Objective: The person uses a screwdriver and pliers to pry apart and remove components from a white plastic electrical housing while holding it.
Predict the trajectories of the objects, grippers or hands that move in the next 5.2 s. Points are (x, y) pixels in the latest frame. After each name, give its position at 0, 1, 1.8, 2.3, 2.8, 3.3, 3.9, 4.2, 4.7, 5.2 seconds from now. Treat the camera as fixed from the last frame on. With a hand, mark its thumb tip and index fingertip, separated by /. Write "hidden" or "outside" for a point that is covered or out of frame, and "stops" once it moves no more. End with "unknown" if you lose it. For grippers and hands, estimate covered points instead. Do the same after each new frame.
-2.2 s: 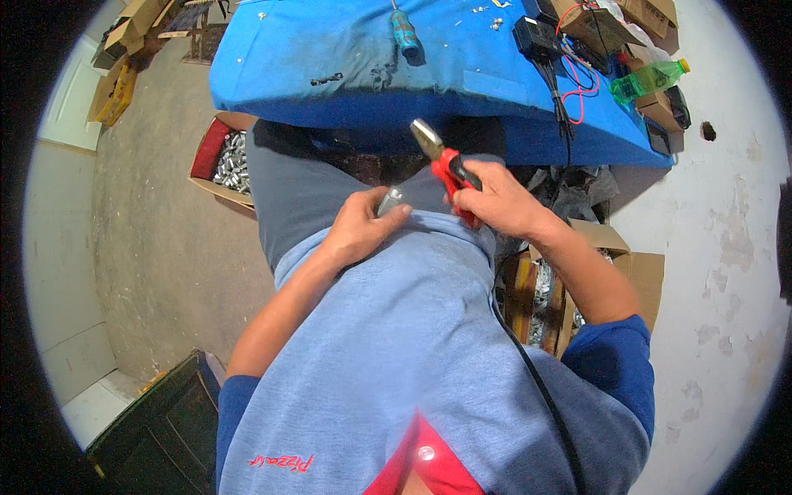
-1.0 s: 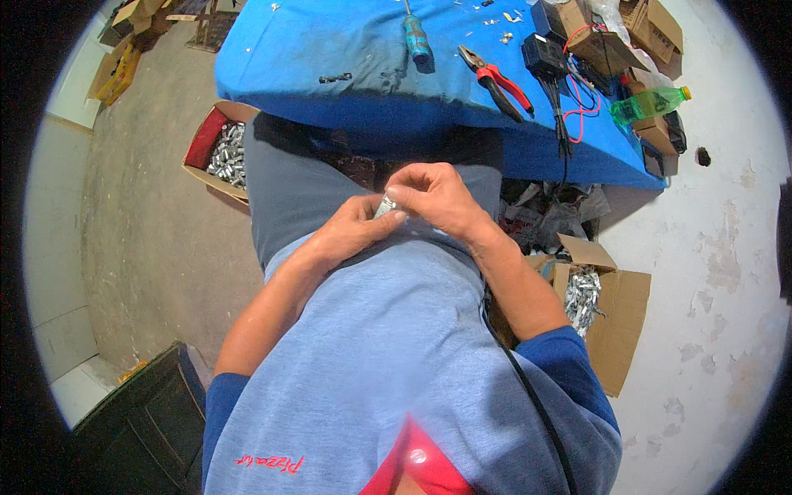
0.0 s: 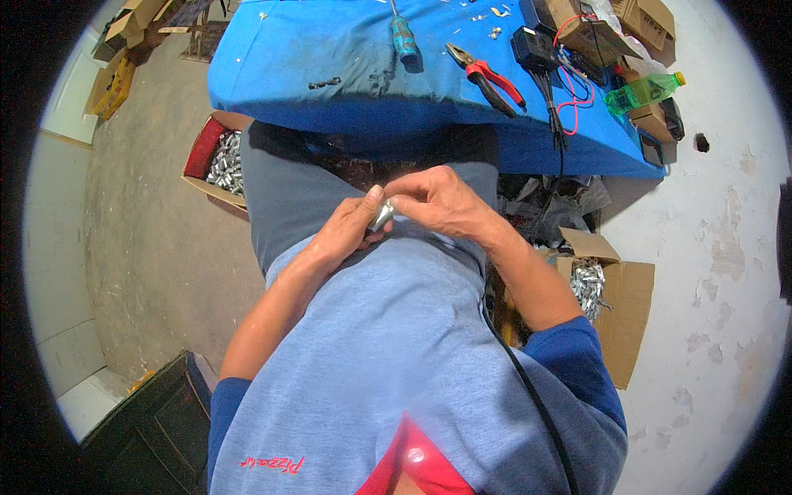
teal-handled screwdriver: (401, 32) (401, 32) (411, 25) (491, 235) (491, 243) (484, 243) (487, 239) (462, 243) (488, 252) (491, 254)
small white and silver electrical housing: (382, 214) (379, 207) (373, 205) (362, 196) (360, 198) (360, 196) (365, 195) (379, 203) (369, 197) (368, 198)
left hand: (378, 187)/(389, 230) (399, 208)/(392, 225) (396, 213)/(388, 218) (384, 199)/(380, 207) (379, 203)/(376, 207) (378, 200)/(374, 204) (378, 200)/(369, 202) (392, 210)/(381, 207) (389, 201)/(380, 209) (389, 203)/(381, 209)
right hand: (396, 201)/(389, 198) (400, 190)/(392, 185) (416, 31)/(422, 39) (521, 245)/(506, 226) (523, 247)/(508, 236) (519, 240)/(498, 234) (514, 239)/(499, 231) (478, 258)/(476, 233) (516, 250)/(499, 243) (518, 251)/(501, 246)

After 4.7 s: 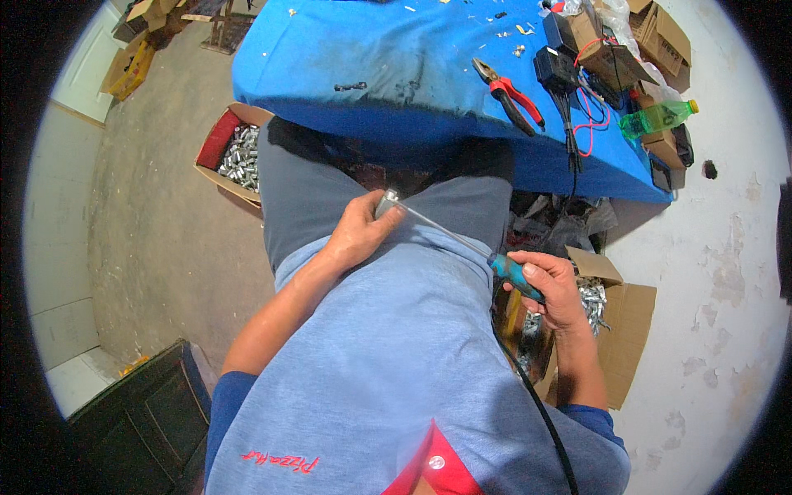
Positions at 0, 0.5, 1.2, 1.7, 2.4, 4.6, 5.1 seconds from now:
teal-handled screwdriver: (500, 265) (503, 267) (504, 259) (491, 260) (497, 266) (442, 252) (479, 212)
small white and silver electrical housing: (386, 203) (385, 204) (386, 202) (380, 199) (388, 206) (354, 156) (364, 134)
left hand: (405, 209)/(395, 216) (406, 210)/(396, 215) (401, 211)/(391, 213) (398, 205)/(392, 206) (404, 215)/(397, 217) (370, 155)/(357, 170) (379, 137)/(364, 147)
right hand: (527, 265)/(510, 257) (528, 266)/(512, 260) (527, 260)/(513, 254) (508, 275)/(504, 254) (523, 264)/(505, 259) (458, 270)/(455, 246) (498, 224)/(483, 204)

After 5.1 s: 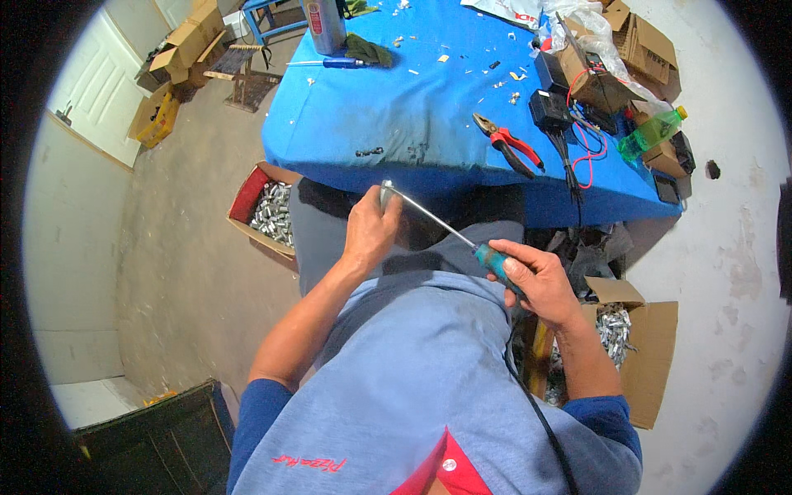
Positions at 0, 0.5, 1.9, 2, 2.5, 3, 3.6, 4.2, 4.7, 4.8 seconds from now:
teal-handled screwdriver: (485, 255) (464, 228) (480, 224) (483, 226) (483, 217) (490, 209) (498, 186) (445, 116) stops
small white and silver electrical housing: (385, 193) (370, 167) (388, 158) (389, 159) (388, 161) (391, 169) (388, 173) (384, 174) stops
left hand: (398, 195)/(386, 204) (383, 166)/(381, 176) (390, 158)/(393, 180) (391, 158)/(395, 180) (384, 154)/(394, 175) (385, 165)/(393, 185) (380, 166)/(388, 186) (377, 165)/(385, 182) (376, 167)/(379, 188) (375, 169)/(377, 190)
right hand: (504, 263)/(492, 247) (488, 229)/(471, 220) (496, 237)/(488, 222) (499, 242)/(491, 222) (497, 239)/(490, 215) (508, 235)/(498, 207) (511, 205)/(512, 189) (456, 140)/(457, 118) (462, 141)/(465, 121) (457, 149)/(458, 131)

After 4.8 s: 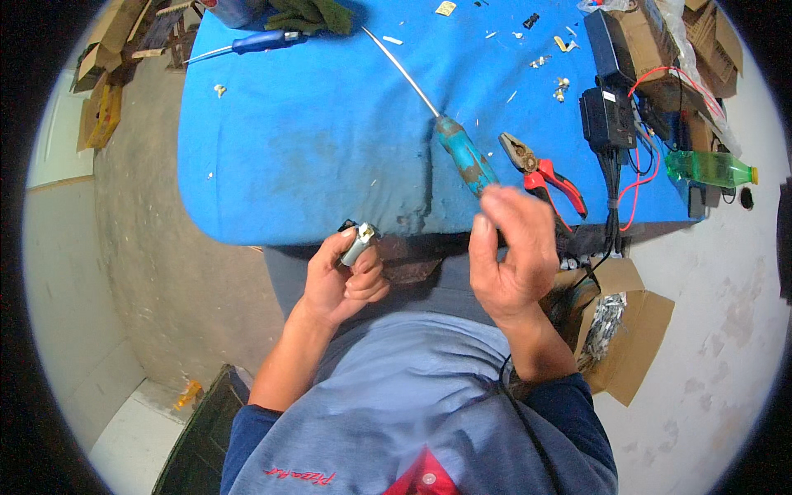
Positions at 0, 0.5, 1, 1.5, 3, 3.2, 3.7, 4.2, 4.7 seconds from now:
small white and silver electrical housing: (358, 244) (365, 259) (379, 282) (383, 290) (400, 298) (399, 300) (407, 287) (410, 284) (413, 281)
left hand: (347, 224)/(355, 268) (353, 234)/(358, 281) (371, 256)/(370, 305) (379, 265)/(380, 303) (397, 280)/(397, 307) (400, 280)/(399, 306) (399, 282)/(401, 303) (405, 289)/(409, 296) (408, 289)/(417, 292)
right hand: (475, 220)/(480, 197) (391, 252)/(382, 230) (401, 272)/(392, 259) (408, 284)/(401, 275) (416, 289)/(414, 281) (413, 292)/(413, 282) (417, 288)/(412, 279) (419, 284)/(412, 273) (425, 274)/(414, 266)

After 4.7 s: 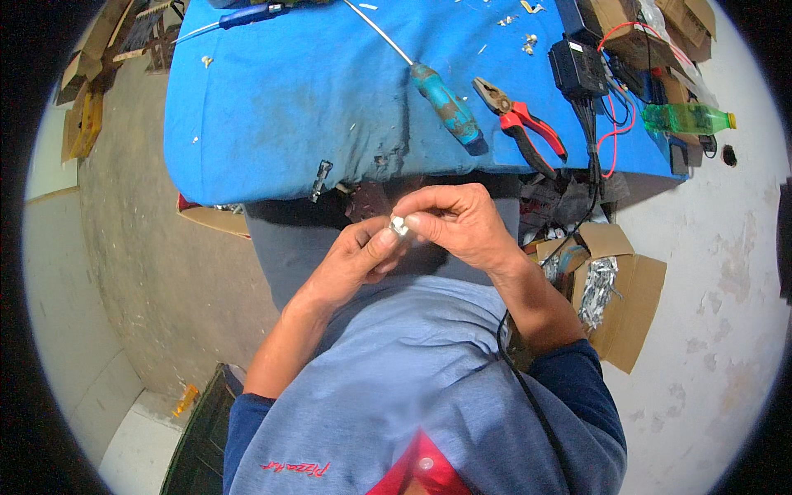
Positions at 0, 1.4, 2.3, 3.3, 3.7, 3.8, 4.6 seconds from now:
teal-handled screwdriver: (426, 79) (426, 79) (426, 79) (426, 79) (426, 79) (426, 79) (450, 97)
small white and silver electrical housing: (397, 228) (397, 225) (394, 216) (399, 232) (393, 222) (391, 220) (382, 203)
left hand: (393, 232)/(403, 243) (408, 236)/(411, 239) (405, 225)/(410, 234) (405, 241)/(408, 259) (399, 229)/(404, 248) (400, 227)/(403, 246) (393, 208)/(400, 222)
right hand: (409, 219)/(398, 213) (410, 209)/(396, 205) (414, 212)/(406, 204) (408, 220)/(400, 220) (442, 192)/(433, 184) (497, 162)/(494, 149) (475, 145)/(482, 111)

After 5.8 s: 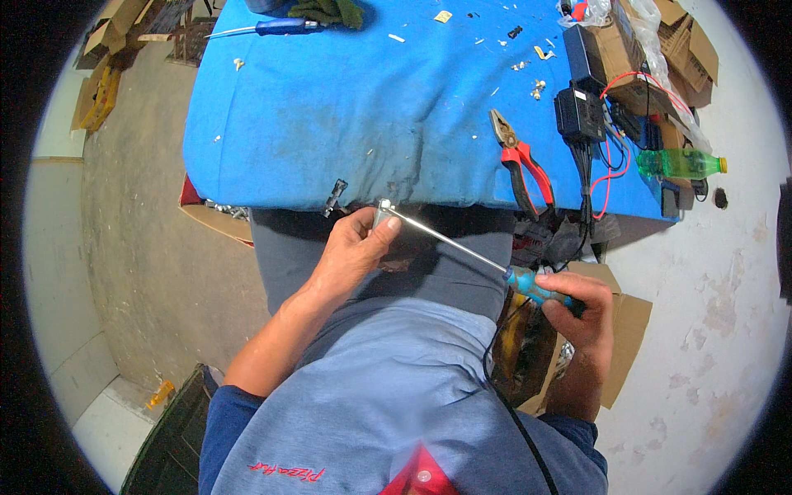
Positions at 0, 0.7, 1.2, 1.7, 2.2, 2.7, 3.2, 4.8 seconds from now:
teal-handled screwdriver: (521, 280) (525, 283) (502, 276) (503, 267) (545, 268) (534, 264) (528, 262) (485, 297)
small white and silver electrical housing: (382, 213) (384, 207) (376, 188) (393, 200) (387, 201) (386, 203) (386, 204) (380, 189)
left hand: (399, 217)/(399, 228) (399, 212)/(399, 219) (393, 193)/(391, 214) (406, 208)/(406, 234) (394, 205)/(395, 229) (390, 203)/(392, 230) (395, 206)/(394, 232) (382, 189)/(389, 225)
right hand: (544, 308)/(545, 282) (539, 313)/(544, 277) (523, 302)/(514, 271) (528, 282)/(510, 261) (559, 298)/(560, 281) (553, 293)/(549, 279) (550, 291)/(542, 279) (491, 322)/(498, 302)

